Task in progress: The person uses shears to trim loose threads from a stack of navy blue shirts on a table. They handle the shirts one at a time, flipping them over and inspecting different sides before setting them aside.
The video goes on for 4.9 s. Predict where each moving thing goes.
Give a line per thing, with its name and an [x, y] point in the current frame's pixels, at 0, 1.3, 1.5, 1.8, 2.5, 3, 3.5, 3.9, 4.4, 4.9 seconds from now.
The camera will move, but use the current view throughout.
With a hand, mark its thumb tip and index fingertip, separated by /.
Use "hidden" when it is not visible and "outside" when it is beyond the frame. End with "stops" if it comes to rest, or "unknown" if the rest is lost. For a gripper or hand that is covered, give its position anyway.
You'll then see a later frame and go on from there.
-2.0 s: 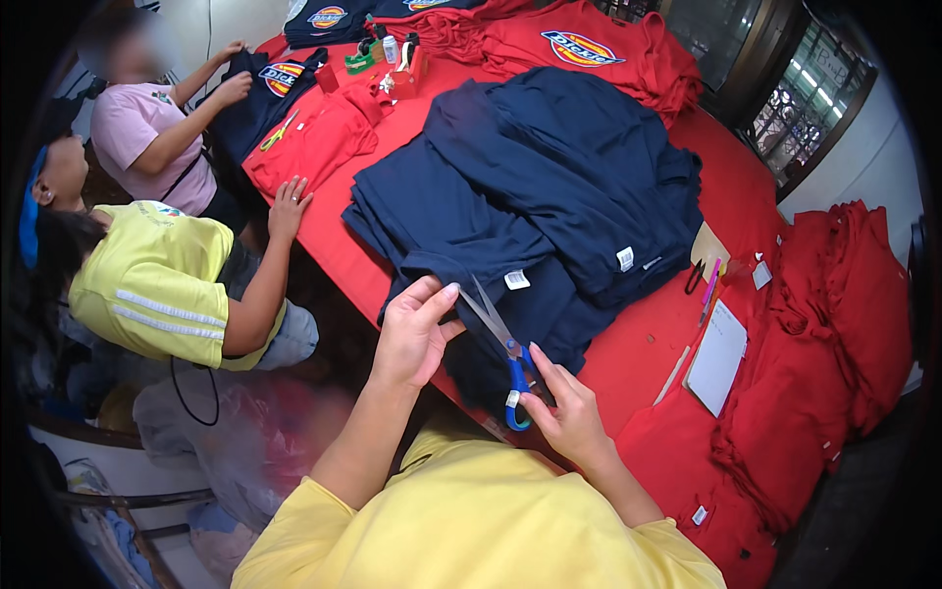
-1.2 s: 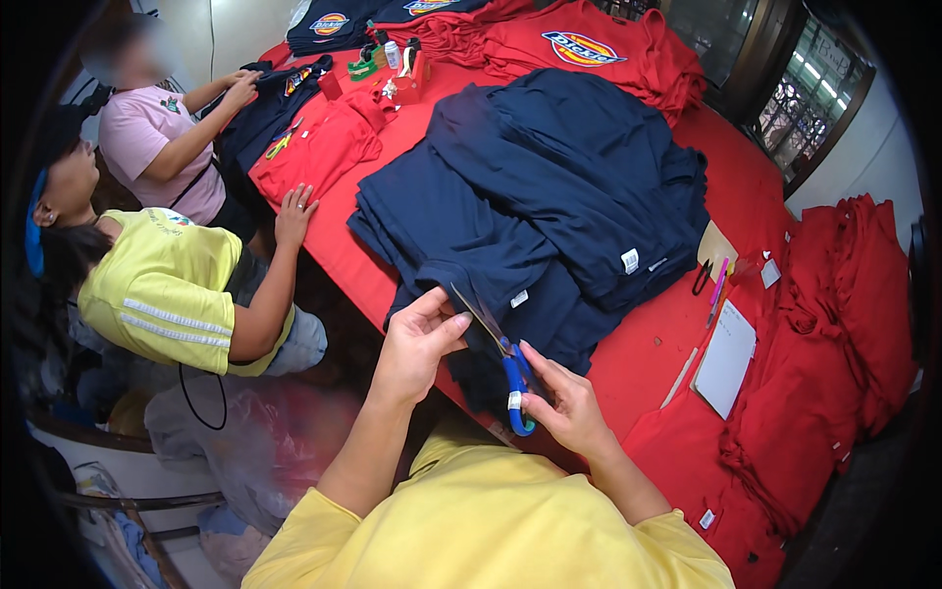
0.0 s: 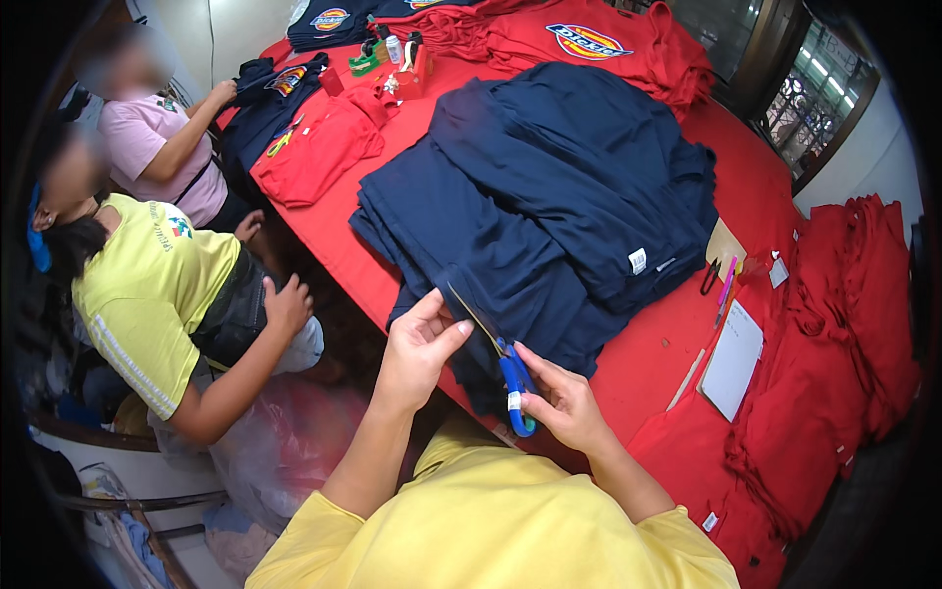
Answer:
blue-handled scissors: [502, 349] [500, 334] [498, 321] [492, 315] [476, 284] [467, 271] [477, 250] [509, 244] [480, 170] [462, 189]
navy blue shirt: [471, 253] [469, 250] [468, 241] [463, 235] [456, 225] [452, 229] [455, 232] [455, 240] stops
left hand: [470, 323]/[470, 283] [460, 295]/[462, 271] [468, 297]/[472, 271] [457, 277]/[462, 253] [440, 258]/[446, 228] [437, 263]/[441, 219] [447, 281]/[442, 223] [420, 201]/[436, 196] [387, 180]/[388, 167] [399, 207]/[396, 188]
right hand: [521, 394]/[520, 345] [515, 373]/[515, 332] [512, 361]/[512, 320] [506, 354]/[508, 311] [487, 321]/[489, 289] [480, 304]/[478, 277] [489, 287]/[487, 258] [507, 291]/[514, 246] [483, 214]/[495, 171] [467, 225]/[469, 197]

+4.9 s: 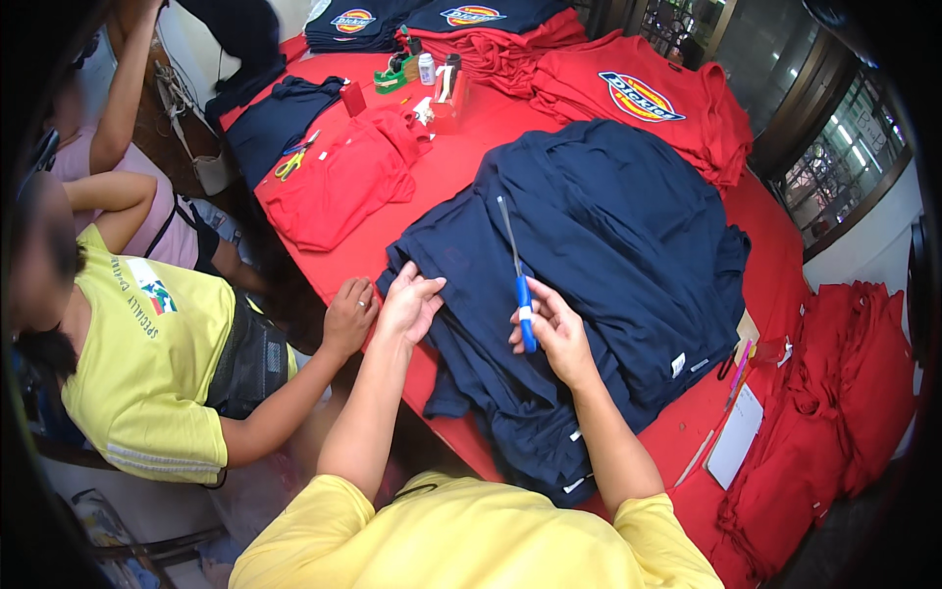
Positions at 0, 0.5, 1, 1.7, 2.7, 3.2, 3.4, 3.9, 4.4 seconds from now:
blue-handled scissors: [520, 275] [491, 300] [483, 286] [482, 274] [593, 392] [757, 361] [755, 382] [584, 445] [625, 453]
navy blue shirt: [492, 315] [494, 310] [493, 308] [494, 298] [505, 319] [597, 269] [635, 261] stops
navy blue shirt: hidden hidden hidden hidden hidden [530, 382] [530, 382] [525, 368] [558, 377]
left hand: [440, 277]/[436, 252] [446, 271]/[445, 250] [453, 272]/[451, 244] [451, 261]/[451, 239] [415, 231]/[393, 207] [452, 106]/[453, 105] [536, 234]/[534, 215] [536, 412]/[508, 419] [524, 339]/[539, 342]
right hand: [524, 320]/[524, 282] [508, 340]/[513, 296] [502, 319]/[502, 279] [501, 311]/[499, 278] [591, 447]/[604, 392] [736, 385]/[759, 355] [730, 401]/[759, 376] [577, 480]/[590, 444] [612, 492]/[627, 451]

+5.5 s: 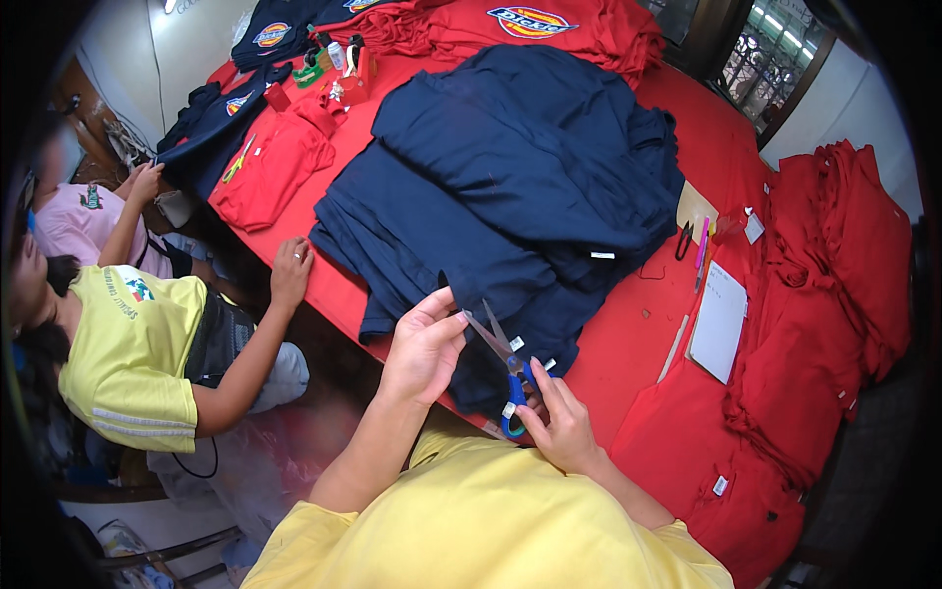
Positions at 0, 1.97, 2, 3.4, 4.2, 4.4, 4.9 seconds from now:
blue-handled scissors: [514, 364] [519, 363] [521, 363] [517, 356] [499, 327] [492, 314] [482, 302]
navy blue shirt: [449, 253] [455, 259] [454, 260] [454, 250] [444, 238] [443, 234] [437, 229]
left hand: [466, 317]/[472, 284] [484, 327]/[488, 299] [484, 327]/[488, 299] [485, 339]/[485, 303] [452, 287]/[452, 264] [458, 287]/[458, 260] [448, 271]/[449, 248]
right hand: [520, 408]/[535, 360] [527, 407]/[537, 358] [528, 409]/[537, 360] [530, 396]/[530, 350] [516, 365]/[514, 318] [508, 358]/[507, 307] [501, 344]/[500, 297]

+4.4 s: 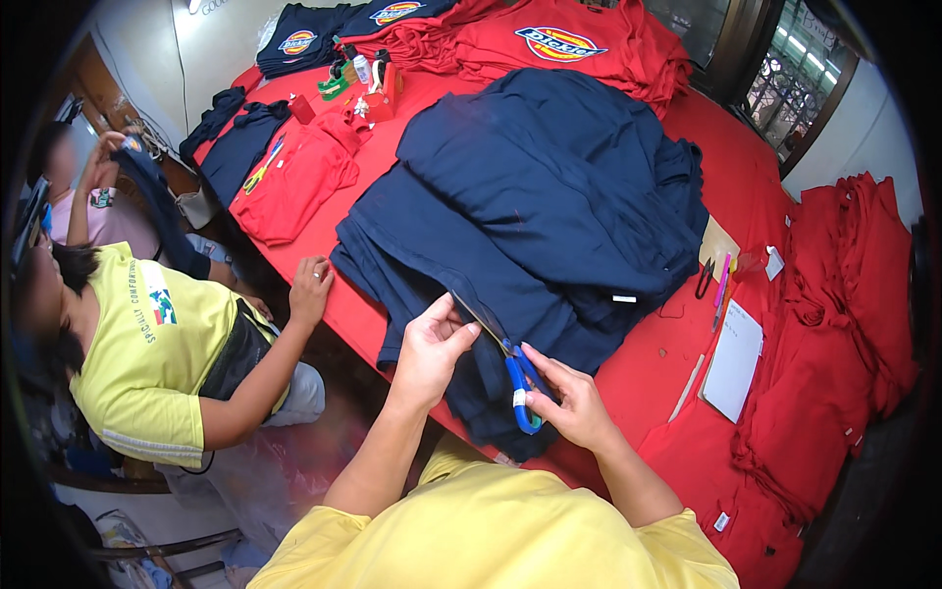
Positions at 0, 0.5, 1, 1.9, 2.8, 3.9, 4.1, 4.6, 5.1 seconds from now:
blue-handled scissors: [511, 352] [502, 340] [495, 320] [473, 291] [455, 269] [445, 250] [436, 247] [421, 232] [415, 223]
navy blue shirt: [467, 274] [461, 268] [451, 258] [436, 250] stops
left hand: [479, 326]/[480, 298] [469, 309]/[471, 284] [456, 290]/[458, 269] [433, 260]/[436, 245] [413, 237]/[412, 217] [409, 226]/[414, 207] [397, 218]/[402, 199] [392, 211]/[396, 195] [388, 208]/[390, 194]
right hand: [524, 396]/[526, 346] [518, 383]/[520, 335] [512, 359]/[511, 314] [491, 327]/[490, 297] [472, 302]/[473, 271] [461, 279]/[459, 254] [452, 275]/[453, 246] [437, 261]/[441, 230] [432, 246]/[430, 217]

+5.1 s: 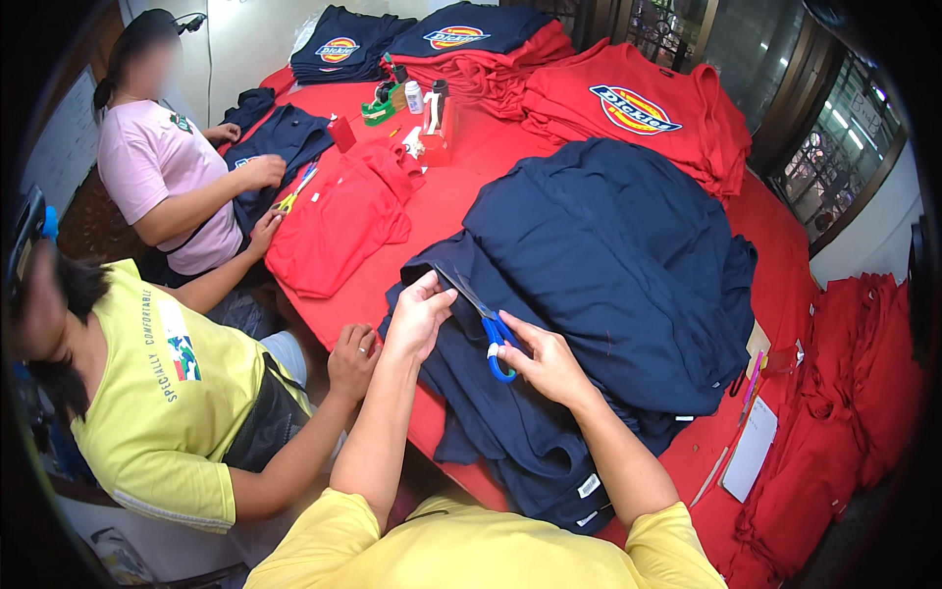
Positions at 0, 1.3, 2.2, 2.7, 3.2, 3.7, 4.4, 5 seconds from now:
blue-handled scissors: [487, 315] [494, 290] [533, 492] [556, 459] [728, 343] [696, 428] [569, 516] [570, 514]
navy blue shirt: [506, 342] [497, 335] [529, 381] [533, 395] [638, 259] [613, 271] stops
left hand: [455, 290]/[458, 274] [448, 289]/[440, 248] [468, 389]/[462, 381] [487, 476]/[485, 471] [491, 489]/[474, 483] [529, 474]/[532, 474] [542, 496]/[546, 469] [547, 502]/[553, 478]
right hand: [505, 345]/[503, 309] [504, 326]/[507, 294] [557, 523]/[549, 479] [568, 495]/[561, 450] [717, 366]/[737, 344] [677, 462]/[695, 422] [570, 549]/[587, 516] [572, 547]/[585, 514]

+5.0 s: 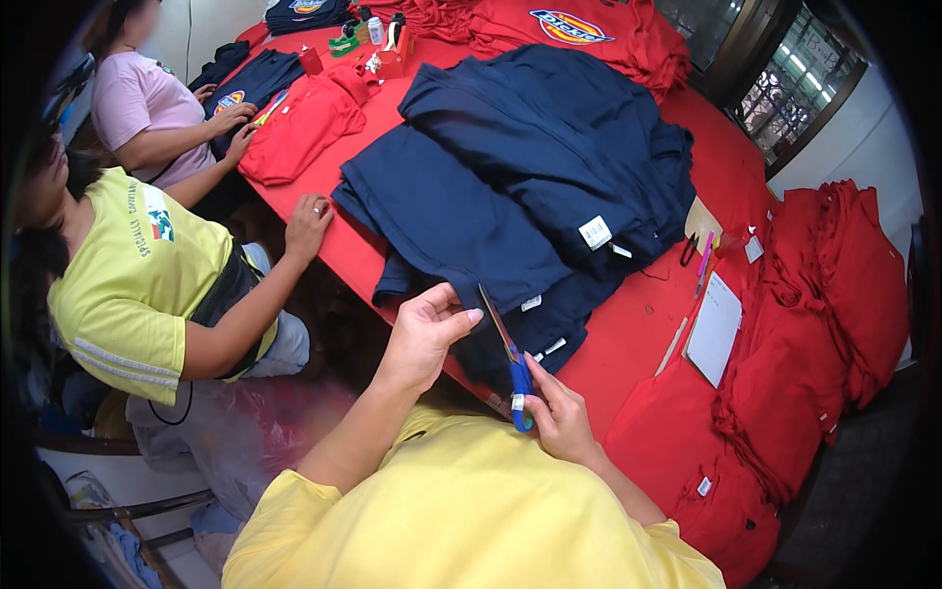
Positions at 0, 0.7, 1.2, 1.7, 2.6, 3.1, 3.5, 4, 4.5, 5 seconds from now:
blue-handled scissors: [514, 355] [504, 344] [491, 325] [480, 306] [455, 269] [446, 256] [447, 253] [455, 275] [455, 276] [450, 268]
navy blue shirt: [459, 239] [456, 239] [460, 238] [459, 237] [451, 226] stops
left hand: [478, 313]/[483, 289] [479, 325]/[477, 284] [467, 308]/[469, 271] [453, 289]/[456, 255] [427, 246]/[430, 213] [417, 231]/[421, 205] [409, 214]/[415, 199] [408, 215]/[411, 203] [415, 230]/[418, 204] [410, 219]/[416, 205]
right hand: [521, 400]/[529, 354] [519, 384]/[521, 340] [506, 369]/[511, 322] [497, 346]/[497, 305] [472, 305]/[473, 266] [460, 292]/[463, 257] [460, 286]/[461, 258] [465, 320]/[478, 273] [465, 321]/[474, 274] [461, 309]/[470, 272]

